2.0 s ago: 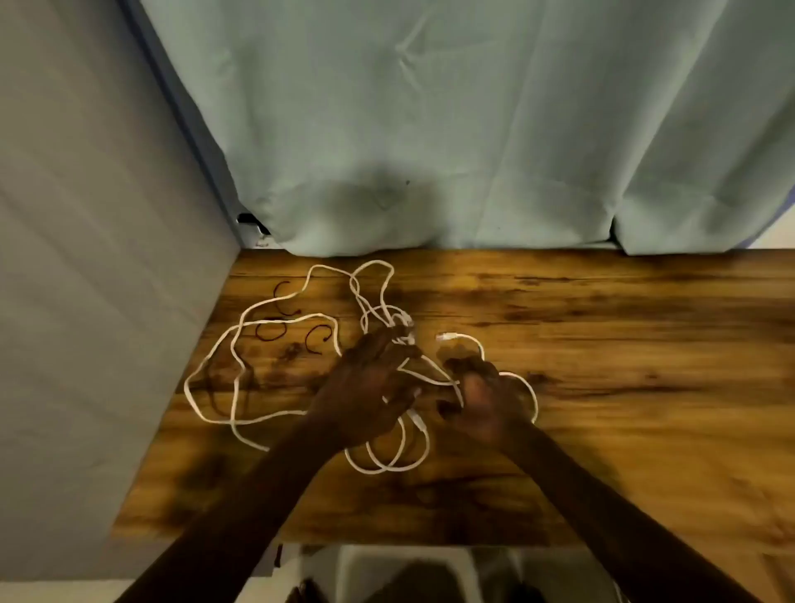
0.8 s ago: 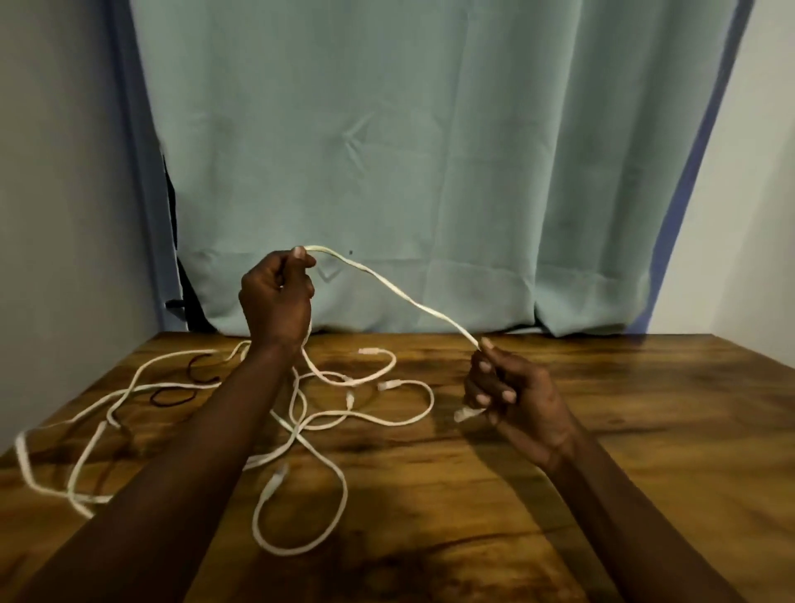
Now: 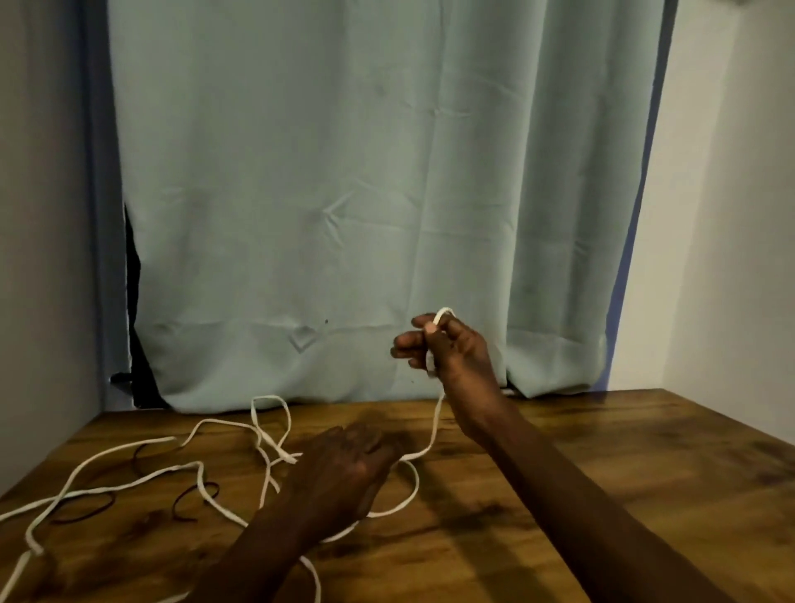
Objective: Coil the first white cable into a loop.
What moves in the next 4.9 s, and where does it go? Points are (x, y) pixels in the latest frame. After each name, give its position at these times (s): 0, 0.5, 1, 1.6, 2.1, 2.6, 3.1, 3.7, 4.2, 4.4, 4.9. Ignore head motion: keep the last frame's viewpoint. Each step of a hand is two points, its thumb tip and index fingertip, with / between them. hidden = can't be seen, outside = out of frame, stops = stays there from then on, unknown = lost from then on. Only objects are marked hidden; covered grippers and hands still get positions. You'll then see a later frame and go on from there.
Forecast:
white ethernet cable: (435, 416) (342, 420) (371, 413) (413, 431) (401, 411) (355, 440) (392, 408) (380, 440) (377, 447) (359, 470) (369, 470)
left hand: (392, 465)/(404, 448) (359, 424)/(329, 433) (334, 437)/(339, 439) (371, 469)/(379, 444) (392, 489)/(399, 469) (352, 444)/(345, 430) (322, 424)/(331, 443) (335, 480)/(350, 414) (383, 462)/(379, 424) (365, 442)/(380, 436) (368, 448)/(379, 434)
right hand: (428, 325)/(414, 327) (357, 425)/(373, 468) (416, 404)/(436, 437) (486, 389)/(468, 416) (372, 434)/(385, 433) (372, 423)/(387, 469) (446, 390)/(460, 432) (433, 395)/(442, 440) (413, 403)/(423, 452) (401, 405)/(414, 448) (410, 408)/(436, 442)

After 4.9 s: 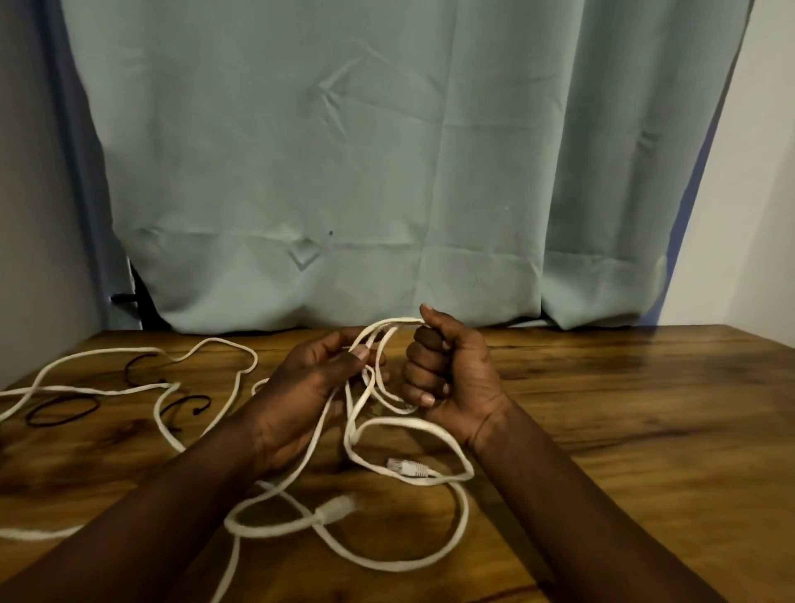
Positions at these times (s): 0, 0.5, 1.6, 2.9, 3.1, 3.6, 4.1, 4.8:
white ethernet cable: (370, 379) (410, 368) (444, 373) (420, 365) (436, 363) (452, 354) (398, 351) (405, 363)
left hand: (369, 355)/(384, 342) (379, 389)/(391, 382) (386, 411)/(411, 333) (390, 324)/(413, 343) (423, 368)/(427, 353) (355, 316)/(376, 336) (345, 346)/(349, 325) (384, 368)/(401, 365)
right hand: (422, 310)/(453, 349) (498, 294)/(516, 336) (517, 312)/(513, 341) (463, 313)/(448, 346) (486, 316)/(466, 342) (529, 324)/(501, 344) (447, 304)/(428, 341) (458, 304)/(444, 339)

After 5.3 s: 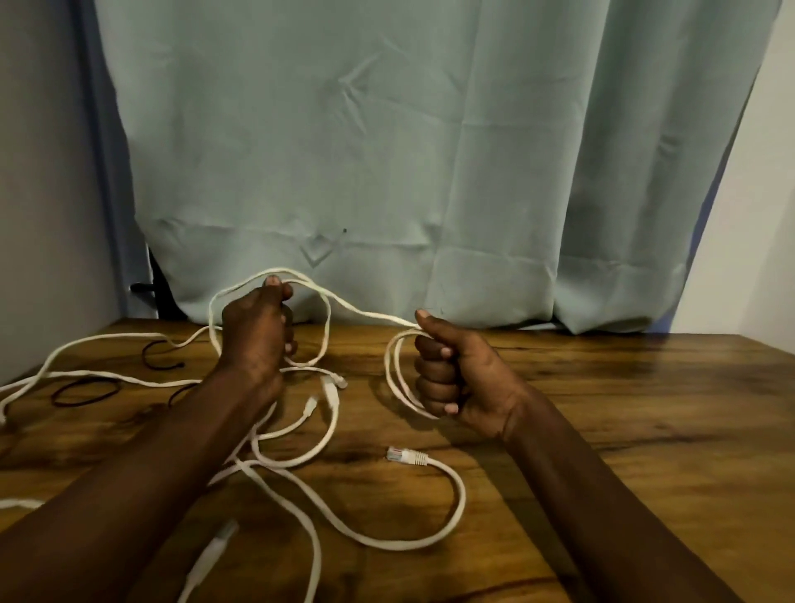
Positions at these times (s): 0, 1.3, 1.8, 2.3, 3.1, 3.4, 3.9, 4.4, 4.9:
white ethernet cable: (391, 336) (369, 341) (388, 354) (402, 371) (412, 342) (480, 330) (465, 309) (364, 380) (382, 381)
left hand: (272, 279)/(293, 292) (361, 355)/(388, 325) (388, 360)/(395, 358) (395, 377)/(392, 358) (341, 328)/(348, 321) (366, 366)/(381, 365) (428, 417)/(446, 412) (367, 324)/(375, 326) (386, 339)/(399, 357)
right hand: (416, 313)/(446, 353) (368, 333)/(380, 388) (407, 305)/(383, 367) (423, 316)/(414, 367) (456, 300)/(475, 335) (539, 307)/(542, 326) (438, 311)/(443, 300) (387, 313)/(395, 378) (403, 314)/(397, 357)

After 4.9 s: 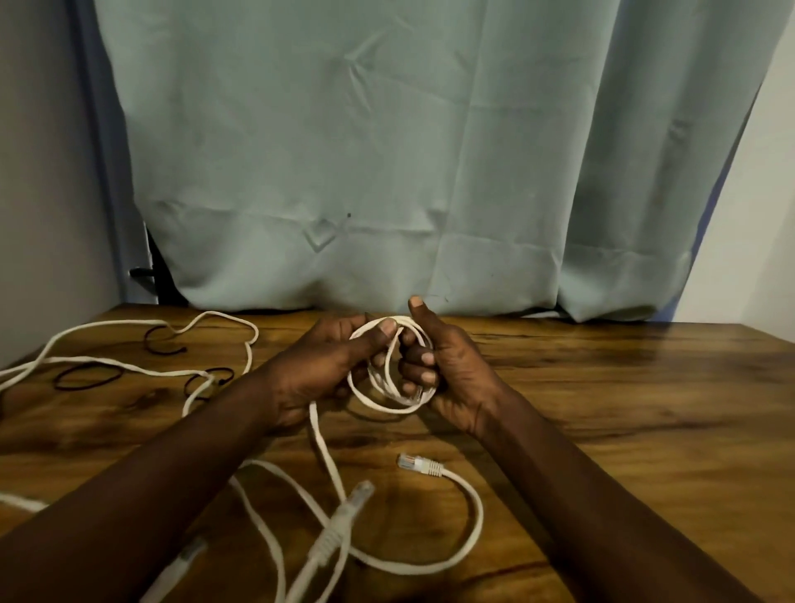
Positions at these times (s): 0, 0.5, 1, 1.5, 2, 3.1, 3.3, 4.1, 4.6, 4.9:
white ethernet cable: (390, 366) (394, 379) (390, 395) (401, 348) (433, 331) (376, 361) (386, 375) (395, 377) stops
left hand: (394, 323)/(406, 342) (396, 317)/(394, 367) (405, 306)/(401, 363) (372, 294)/(390, 331) (380, 339)/(388, 326) (386, 335)/(393, 328) (390, 324)/(394, 322) (386, 315)/(391, 333) (393, 313)/(404, 329) (394, 329)/(406, 328)
right hand: (411, 298)/(405, 342) (412, 304)/(409, 353) (406, 315)/(425, 343) (433, 290)/(417, 327) (470, 298)/(487, 324) (397, 304)/(391, 371) (413, 299)/(421, 354) (409, 306)/(407, 354) (406, 313)/(425, 349) (411, 320)/(431, 348)

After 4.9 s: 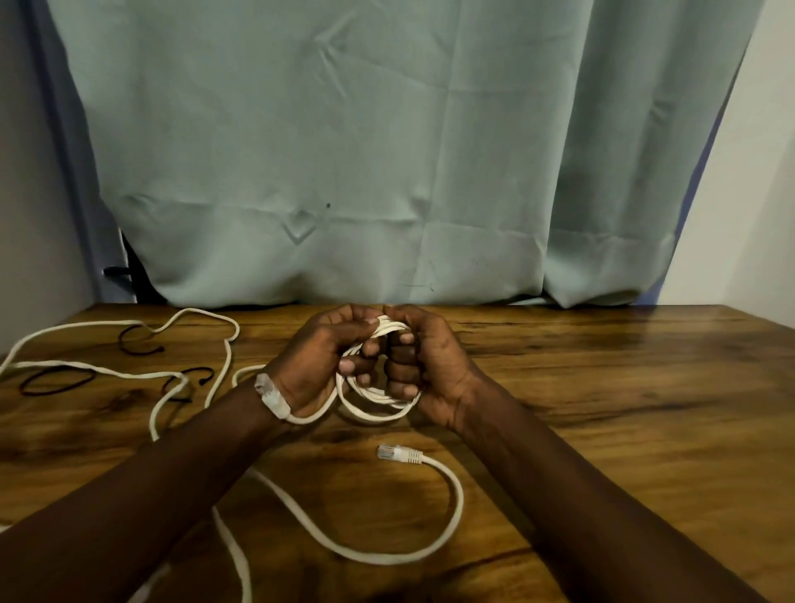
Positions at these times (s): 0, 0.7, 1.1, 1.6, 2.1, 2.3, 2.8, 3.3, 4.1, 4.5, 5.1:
white ethernet cable: (378, 372) (438, 335) (424, 341) (438, 327) (446, 335) (443, 330) (424, 337) (413, 345) (381, 341) (348, 344) (346, 363)
left hand: (374, 320)/(386, 319) (393, 370)/(411, 373) (377, 365)/(402, 362) (365, 325)/(395, 303) (430, 402)/(445, 369) (398, 359)/(401, 351) (361, 336)/(369, 338) (390, 372)/(385, 349) (356, 317)/(377, 300) (313, 306)/(337, 318) (337, 294)/(336, 332)
right hand: (392, 311)/(412, 338) (459, 308)/(475, 322) (440, 285)/(466, 317) (466, 285)/(482, 310) (478, 309)/(463, 310) (478, 295)/(479, 313) (452, 289)/(464, 318) (447, 302)/(455, 329) (429, 306)/(406, 335) (371, 325)/(336, 335) (354, 299)/(348, 334)

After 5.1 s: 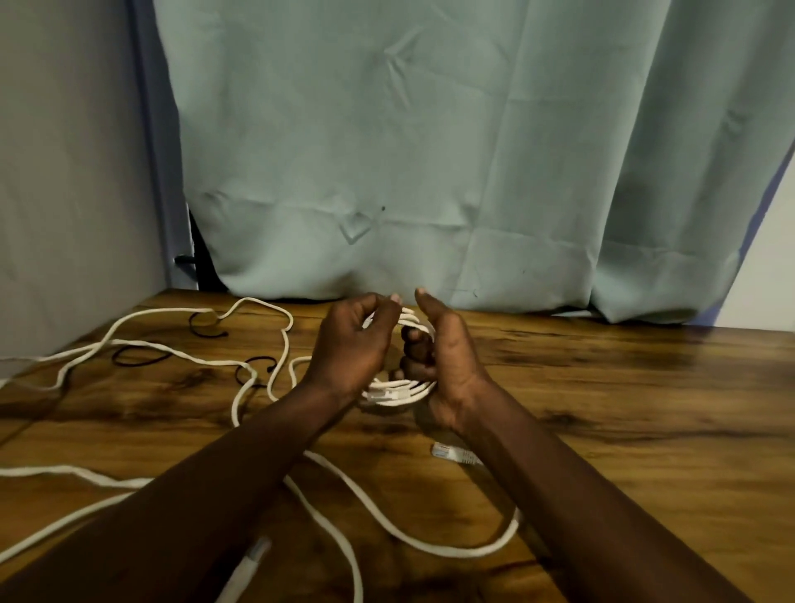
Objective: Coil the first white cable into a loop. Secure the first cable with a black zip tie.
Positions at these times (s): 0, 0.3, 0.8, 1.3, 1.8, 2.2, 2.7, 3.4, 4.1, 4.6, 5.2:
white ethernet cable: (400, 361) (380, 367) (371, 372) (367, 373) (357, 377) (346, 379) (353, 385) (354, 374) (351, 382) (351, 386) (355, 394)
black zip tie: (252, 361) (252, 361) (261, 359) (269, 357) (337, 311) (338, 307) (368, 333) (351, 308) (359, 321) (357, 332) (360, 335)
left hand: (395, 295)/(392, 331) (375, 322)/(392, 330) (346, 317)/(366, 316) (256, 357)/(254, 354) (322, 304)/(326, 295) (346, 310)/(338, 323) (370, 338)/(371, 340) (360, 327)/(358, 331) (351, 309)/(341, 299) (340, 316)/(333, 309) (350, 321)/(348, 317)
right hand: (411, 300)/(405, 333) (396, 297)/(371, 335) (390, 325)/(390, 338) (385, 324)/(388, 340) (376, 324)/(376, 333) (372, 321)/(374, 340) (377, 318)/(368, 342) (349, 322)/(351, 319) (356, 329)/(359, 336) (355, 333)/(353, 339) (359, 340)/(355, 346)

